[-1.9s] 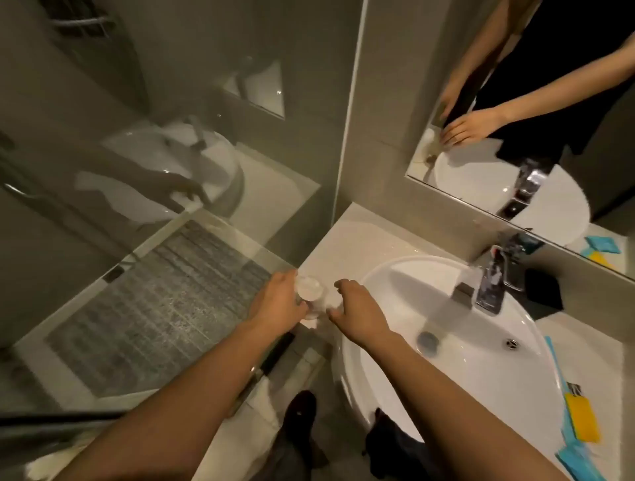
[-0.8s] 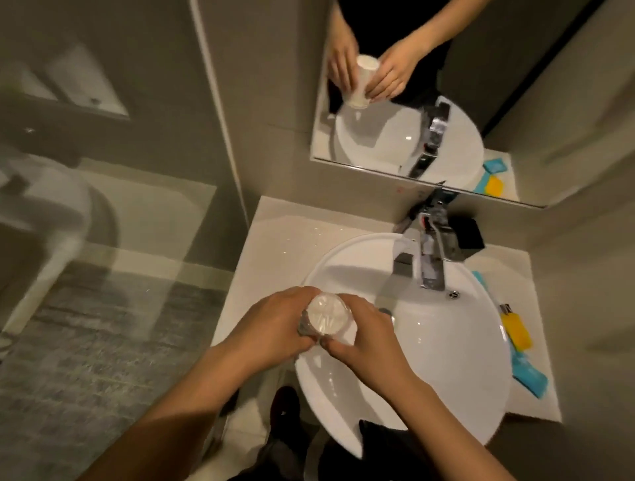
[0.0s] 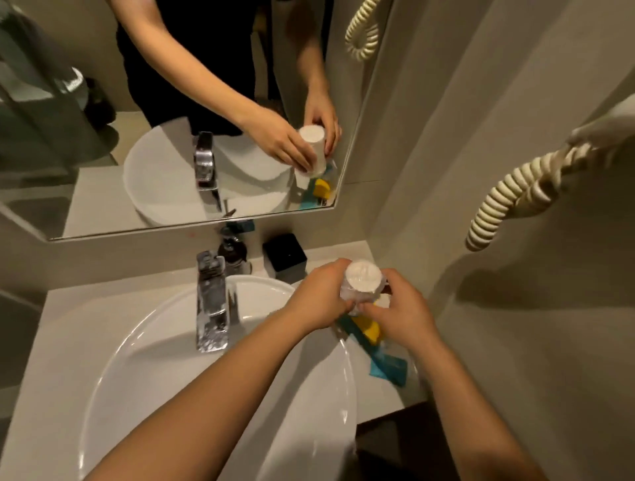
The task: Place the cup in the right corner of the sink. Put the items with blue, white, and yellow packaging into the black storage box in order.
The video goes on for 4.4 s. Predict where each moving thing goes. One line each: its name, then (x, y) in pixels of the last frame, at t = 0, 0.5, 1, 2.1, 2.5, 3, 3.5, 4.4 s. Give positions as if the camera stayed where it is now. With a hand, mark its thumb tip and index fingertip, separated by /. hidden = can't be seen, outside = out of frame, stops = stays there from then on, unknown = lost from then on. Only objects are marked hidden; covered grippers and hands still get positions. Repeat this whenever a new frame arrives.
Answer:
plastic-wrapped white cup: (362, 283) (371, 229) (366, 226) (349, 238) stops
long blue packet: (355, 333) (355, 333) (355, 333) (326, 302) (334, 268) (282, 210) (277, 237) (278, 237)
long white packet: (354, 304) (354, 304) (354, 304) (354, 304) (354, 304) hidden hidden (347, 293)
left hand: (358, 303)/(355, 268) (357, 256)/(353, 244) (356, 259)/(353, 240) (278, 300)/(251, 282) stops
right hand: (355, 306)/(365, 277) (362, 258)/(364, 245) (357, 255)/(362, 246) (334, 304)/(339, 305) (336, 258)/(342, 262) (290, 207)/(292, 207) (284, 236)/(286, 239) (356, 294)/(361, 292)

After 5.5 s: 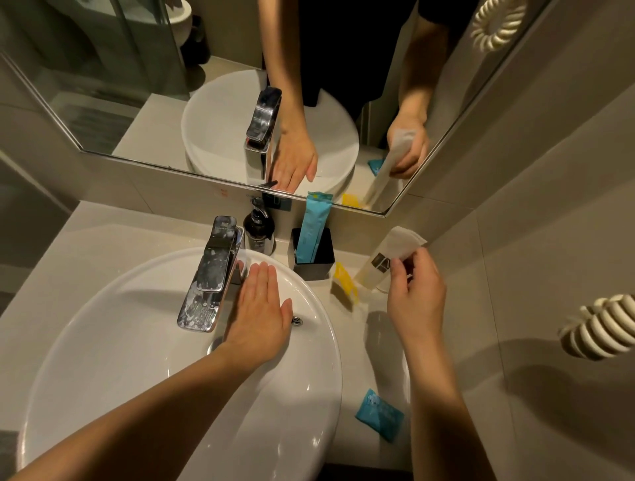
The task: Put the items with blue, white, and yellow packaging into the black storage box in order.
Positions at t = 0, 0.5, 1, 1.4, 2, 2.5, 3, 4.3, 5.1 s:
long white packet: (387, 257) (352, 226) (331, 230) stops
small yellow packet: (345, 283) (345, 283) (345, 283) (345, 283) (327, 296) (327, 260) (305, 247) (305, 261) (305, 261)
small blue packet: (380, 415) (380, 415) (380, 415) (380, 415) (380, 415) (380, 415) (380, 415) (380, 415) (372, 396)
right hand: (398, 262)/(394, 262) (364, 226)/(361, 222) (337, 234)/(333, 231) (344, 244)/(342, 239) (337, 298)/(340, 287) (352, 259)/(346, 266) (328, 242)/(324, 245) (384, 353)/(380, 350) (386, 363)/(384, 368)

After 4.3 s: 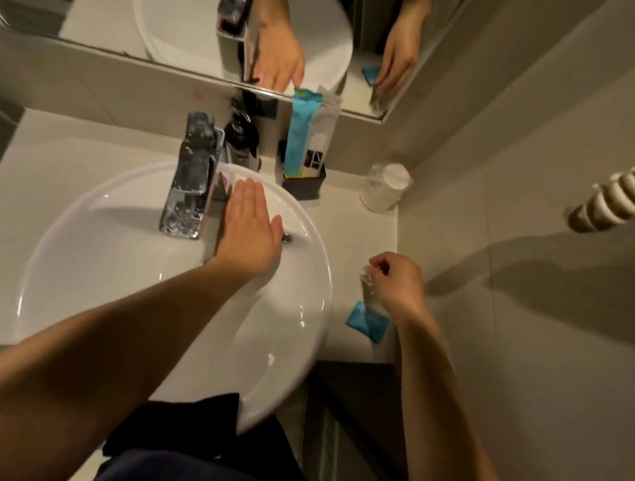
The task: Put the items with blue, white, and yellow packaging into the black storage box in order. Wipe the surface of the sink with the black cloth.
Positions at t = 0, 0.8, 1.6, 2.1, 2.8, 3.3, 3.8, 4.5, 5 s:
small blue packet: (368, 321) (362, 297) (296, 154) (297, 165) (291, 169) (291, 169) (291, 169) hidden hidden
black cloth: (177, 424) (177, 424) (177, 424) (177, 424) (177, 424) (182, 432) (152, 443) outside outside
left hand: (279, 214)/(254, 183) (276, 212)/(253, 180) (277, 210)/(254, 177) (277, 212)/(254, 178) (271, 239)/(261, 203) (162, 399)/(146, 389) (137, 421)/(115, 421) outside outside
right hand: (373, 265)/(369, 262) (375, 272)/(373, 277) (317, 149)/(312, 152) (316, 162)/(318, 154) (284, 260)/(282, 259) (217, 401)/(231, 378) (198, 408)/(206, 411) outside (11, 97)/(15, 107)

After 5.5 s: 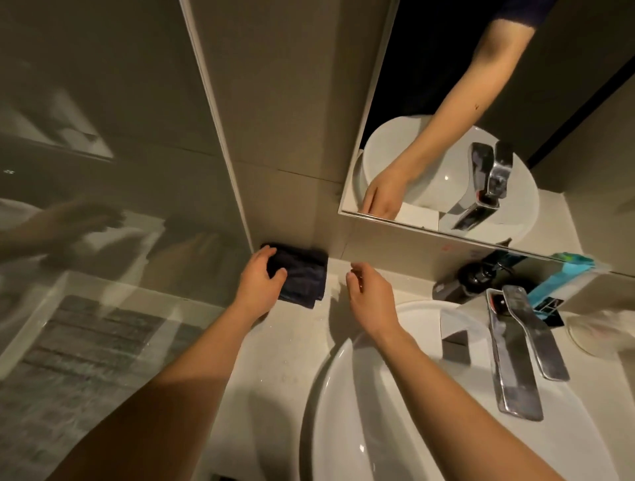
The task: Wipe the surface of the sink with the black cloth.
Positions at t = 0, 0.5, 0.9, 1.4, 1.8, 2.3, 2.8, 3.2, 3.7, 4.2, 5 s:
black cloth: (298, 274) (298, 270) (294, 266) (283, 309) (262, 389) (245, 478) outside (310, 291) (351, 276) (322, 307) (270, 450)
left hand: (282, 270)/(274, 250) (319, 296)/(310, 263) (308, 285)/(305, 261) (287, 329)/(289, 307) (266, 412)/(272, 382) outside/(263, 463) (199, 473)/(226, 458) (301, 270)/(309, 287) (357, 292)/(362, 282) (328, 322)/(336, 315) (290, 457)/(301, 429)
right hand: (351, 275)/(351, 271) (372, 331)/(406, 306) (371, 333)/(408, 312) (370, 334)/(407, 314) (371, 341)/(407, 314) (373, 346)/(408, 314) stops

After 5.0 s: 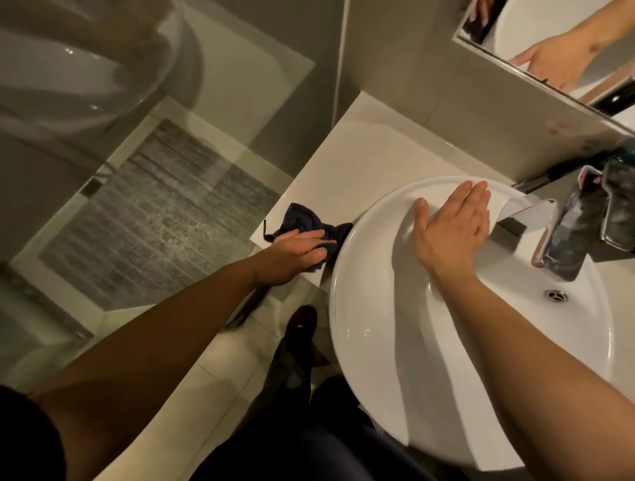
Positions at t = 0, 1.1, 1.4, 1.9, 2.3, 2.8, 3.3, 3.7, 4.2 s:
black cloth: (312, 230) (481, 104) (486, 172) (460, 162) (421, 168) (380, 185) (330, 229) (312, 281) (329, 412)
left hand: (321, 253)/(334, 245) (473, 114)/(475, 129) (478, 183)/(485, 189) (454, 170)/(461, 170) (413, 177)/(423, 172) (375, 197)/(384, 186) (331, 248)/(333, 250) (317, 302)/(322, 290) (285, 368)/(328, 348)
right hand: (426, 202)/(474, 188) (433, 195)/(482, 181) (428, 195)/(477, 180) (426, 198)/(472, 185) (428, 200)/(472, 187) (426, 201)/(472, 188) (426, 203)/(473, 188) (406, 234)/(439, 213) (386, 374)/(348, 381)

